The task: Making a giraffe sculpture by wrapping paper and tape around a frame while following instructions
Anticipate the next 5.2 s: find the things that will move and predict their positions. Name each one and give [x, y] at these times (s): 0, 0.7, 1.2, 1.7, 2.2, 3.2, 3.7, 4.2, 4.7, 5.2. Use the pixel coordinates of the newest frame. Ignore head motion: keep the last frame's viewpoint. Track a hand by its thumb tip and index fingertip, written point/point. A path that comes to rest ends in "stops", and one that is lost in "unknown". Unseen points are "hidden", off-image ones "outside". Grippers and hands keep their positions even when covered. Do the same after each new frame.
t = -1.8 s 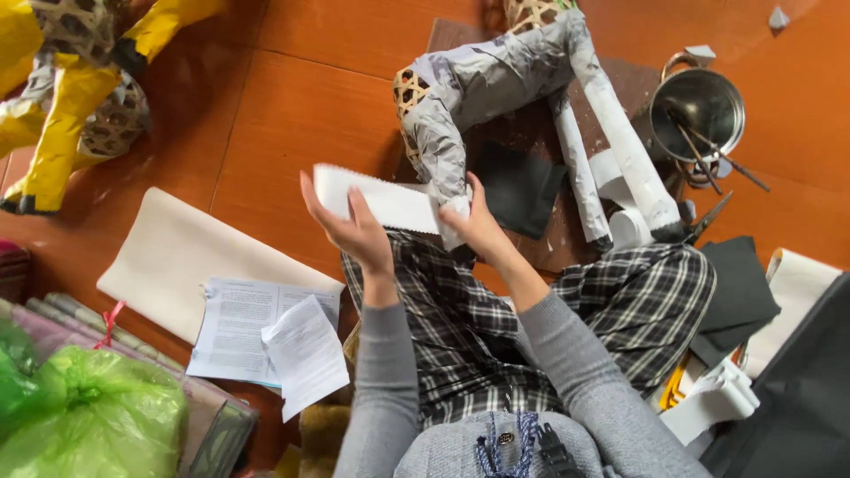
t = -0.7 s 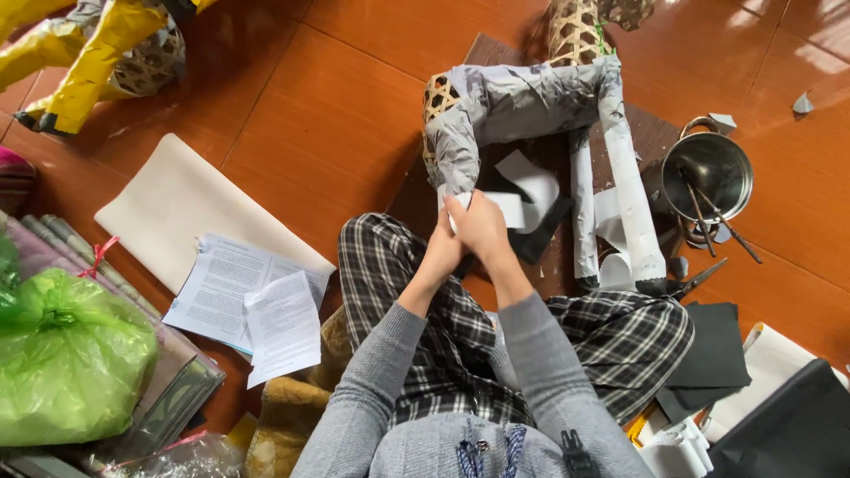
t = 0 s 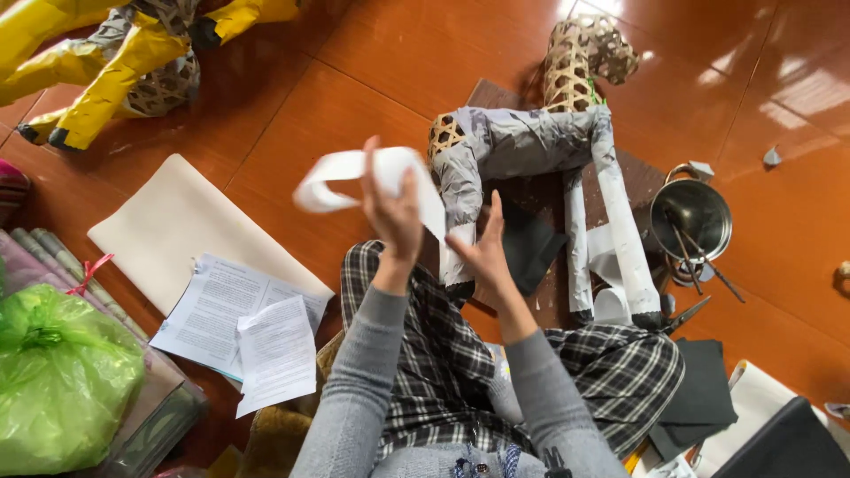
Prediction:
long white paper strip: [372, 170] [544, 225] [493, 229] [439, 210] [506, 182] [474, 203] [455, 201] [445, 177] [453, 179] [456, 176]
left hand: [404, 167]/[367, 143] [487, 235]/[469, 220] [485, 240]/[457, 211] [463, 216]/[404, 185] [526, 207]/[524, 177] [491, 215]/[481, 212] [465, 202]/[471, 236] [434, 159]/[436, 158] [436, 148]/[406, 126] [451, 155]/[433, 119]
right hand: [445, 236]/[496, 190] [481, 220]/[481, 245] [451, 211]/[462, 227] [462, 205]/[458, 208] [489, 206]/[499, 207] [498, 208]/[502, 191] [457, 171]/[457, 176] [466, 199]/[483, 190] [472, 200]/[482, 188] [473, 203]/[484, 189]

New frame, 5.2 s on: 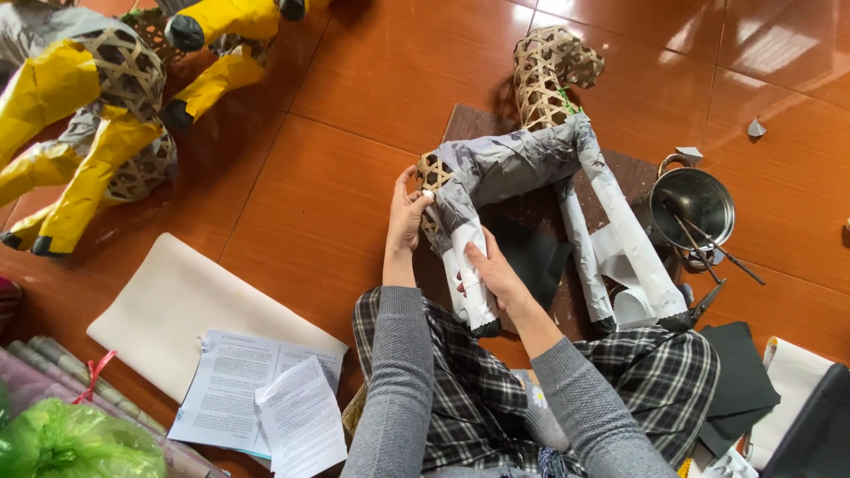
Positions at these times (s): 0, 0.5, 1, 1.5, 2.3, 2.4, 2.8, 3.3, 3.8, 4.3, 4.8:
woven giraffe frame with white legs: [513, 162] [512, 167] [486, 133] [377, 134] [364, 160] stops
white serrated paper strip: [607, 250] [607, 250] [607, 250] [607, 250] [607, 250] [607, 250] [607, 250] [602, 255] [602, 252] [550, 354] [507, 356]
left hand: [436, 196]/[412, 163] [427, 198]/[412, 168] [446, 298]/[450, 262] [405, 414]/[351, 341] [417, 377]/[420, 351] [432, 384]/[440, 361] [435, 371]/[443, 347] [433, 370]/[441, 347] [462, 378]/[465, 354] [498, 375]/[501, 340] [461, 416]/[463, 374]
right hand: [467, 241]/[475, 223] [445, 286]/[468, 252] [489, 268]/[482, 225] [483, 389]/[487, 308] [563, 295]/[557, 287] [598, 293]/[595, 286] [586, 272]/[594, 256] [580, 267]/[594, 247] [573, 306]/[589, 267] [518, 447]/[494, 432] [490, 382]/[488, 376]

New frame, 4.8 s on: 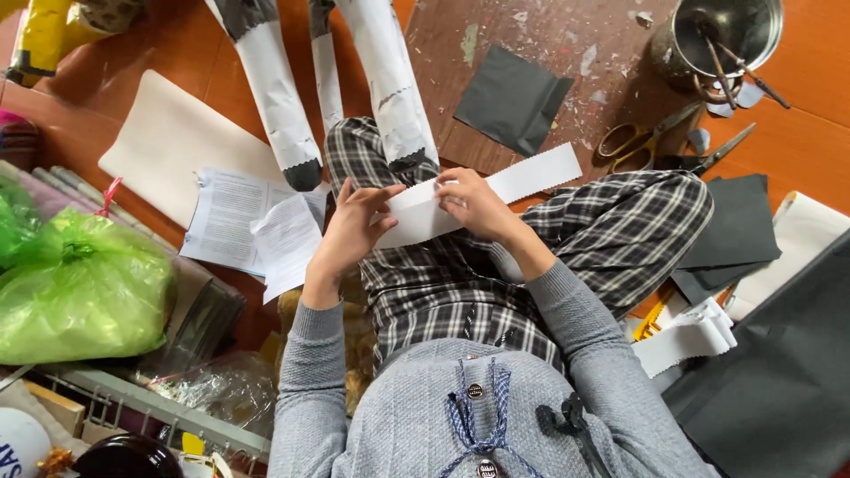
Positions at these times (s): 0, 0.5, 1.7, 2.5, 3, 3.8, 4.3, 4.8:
white serrated paper strip: [471, 195] [449, 197] [497, 157] [475, 180] [510, 159] [520, 101] [515, 117] [520, 110]
white serrated paper strip: hidden hidden hidden hidden hidden outside [555, 12] [555, 12]
black paper square: [513, 100] [513, 100] [513, 100] [652, 108] [771, 249] stops
pair of glue sticks: [733, 69] [733, 69] [733, 69] [733, 69] [733, 69] [733, 69] [748, 50] [721, 60]
left hand: [398, 224]/[401, 185] [442, 230]/[438, 226] [492, 185]/[509, 166] [484, 169]/[485, 158] [542, 174]/[537, 124] [504, 143]/[498, 121] [508, 155]/[493, 137] [502, 139]/[496, 136]
right hand: [440, 206]/[437, 199] [449, 225]/[450, 223] [488, 184]/[517, 135] [682, 146]/[701, 135] [669, 225]/[693, 206] [628, 46]/[660, 6] [759, 63]/[755, 69] [731, 100]/[714, 96]

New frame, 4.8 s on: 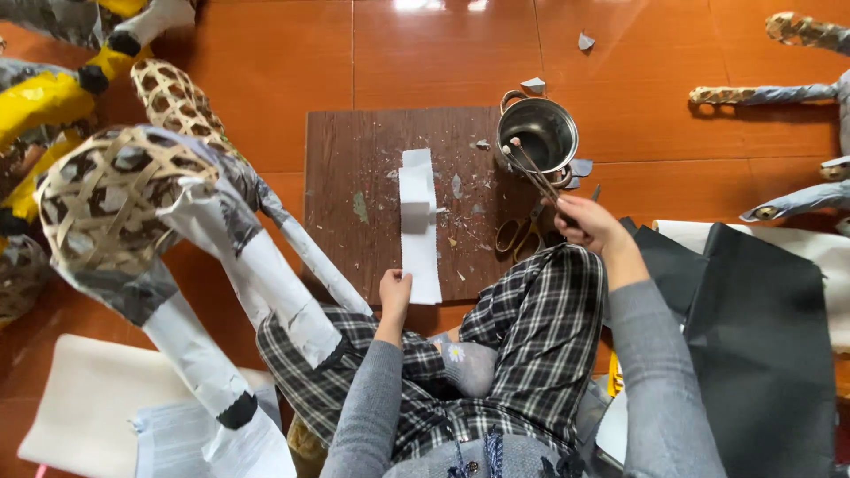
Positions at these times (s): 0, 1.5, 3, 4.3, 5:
white serrated paper strip: [420, 236] [406, 231] [415, 233] [392, 341] [300, 459]
pair of glue sticks: [537, 175] [408, 180] [546, 167] [540, 185] [540, 185]
left hand: [411, 276]/[405, 273] [414, 288]/[410, 282] [414, 285]/[406, 276] [328, 345]/[367, 280] [245, 474]/[238, 472]
right hand: [558, 201]/[546, 199] [420, 213]/[420, 186] [551, 187]/[553, 179] [438, 401]/[433, 399] [332, 464]/[309, 449]

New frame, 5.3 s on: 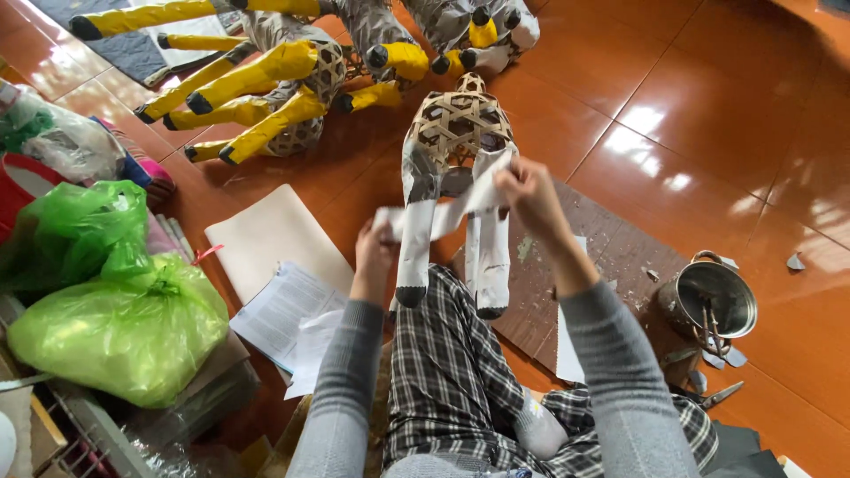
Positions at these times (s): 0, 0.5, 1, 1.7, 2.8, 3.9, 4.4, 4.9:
woven giraffe frame with white legs: [460, 146] [460, 146] [460, 146] [472, 131] [481, 140] [485, 145] [475, 145] [475, 145]
white serrated paper strip: [449, 212] [454, 174] [471, 174] [468, 157] [438, 156] [449, 164] [442, 168] [442, 168]
white serrated paper strip: [571, 319] [571, 319] [571, 319] [571, 319] [571, 319] [571, 319] [571, 319] [580, 297]
left hand: [386, 217]/[372, 216] [387, 178]/[364, 157] [456, 180]/[456, 172] [457, 178]/[464, 163] [417, 143]/[418, 142] [437, 123]/[439, 136] [390, 170]/[409, 152] [530, 346]/[536, 350]
right hand: [496, 175]/[497, 194] [510, 151]/[512, 165] [504, 163]/[509, 180] [473, 137]/[474, 151] [457, 164]/[478, 124] [456, 146]/[482, 118] [491, 149]/[494, 129] [572, 356]/[573, 361]

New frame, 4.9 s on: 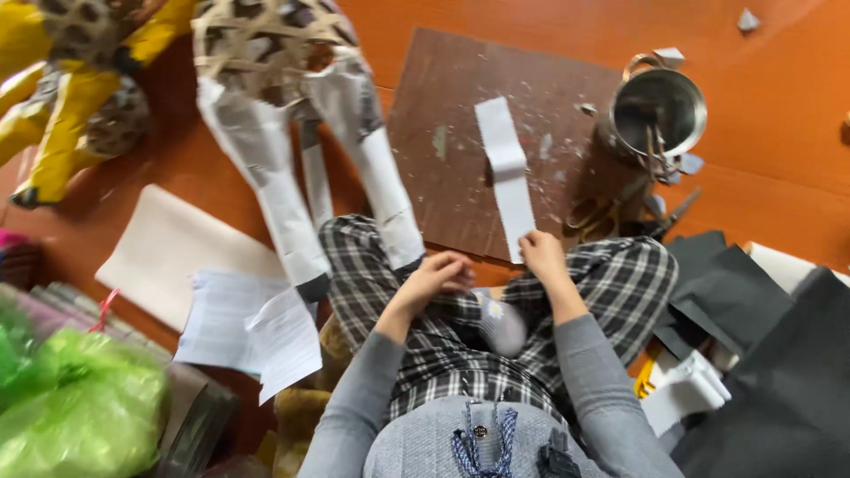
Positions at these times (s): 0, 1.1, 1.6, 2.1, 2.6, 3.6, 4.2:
white serrated paper strip: [506, 177] [494, 185] [491, 183] [484, 182] [482, 176] [476, 167] [477, 162]
pair of glue sticks: [656, 149] [676, 124] [635, 146] [501, 179] [506, 158] [511, 239] [552, 229]
left hand: [461, 263]/[470, 262] [474, 223]/[472, 225] [485, 239]/[475, 223] [475, 249]/[469, 225] [477, 240]/[477, 222] [489, 197]/[494, 197] [460, 169]/[467, 159]
right hand: [518, 240]/[521, 243] [663, 149]/[662, 150] [625, 191]/[619, 176] [520, 225]/[514, 195] [507, 203]/[510, 177] [528, 293]/[525, 264] [565, 279]/[563, 248]

